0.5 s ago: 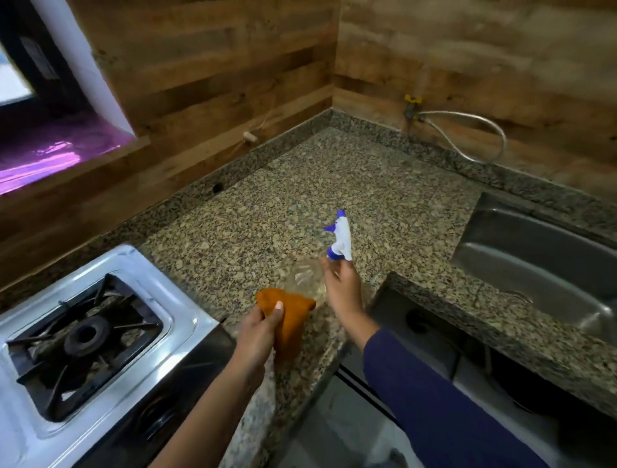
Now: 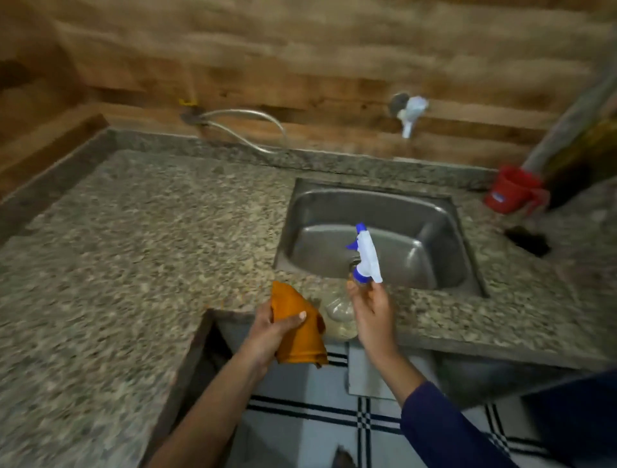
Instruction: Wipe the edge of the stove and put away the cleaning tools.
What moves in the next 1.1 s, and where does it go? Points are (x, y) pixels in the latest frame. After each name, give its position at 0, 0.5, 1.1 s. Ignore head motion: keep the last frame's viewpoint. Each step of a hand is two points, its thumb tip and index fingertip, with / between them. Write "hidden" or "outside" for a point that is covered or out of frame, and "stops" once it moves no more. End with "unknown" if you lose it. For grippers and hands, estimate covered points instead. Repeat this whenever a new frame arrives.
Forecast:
orange cloth: (298, 328) (379, 301) (376, 301)
clear spray bottle with white and blue trigger: (351, 290) (434, 279) (428, 280)
left hand: (312, 313)/(291, 296) (379, 302)/(367, 284) (372, 312)/(352, 290)
right hand: (349, 282)/(349, 283) (433, 270)/(432, 267) (430, 301)/(444, 276)

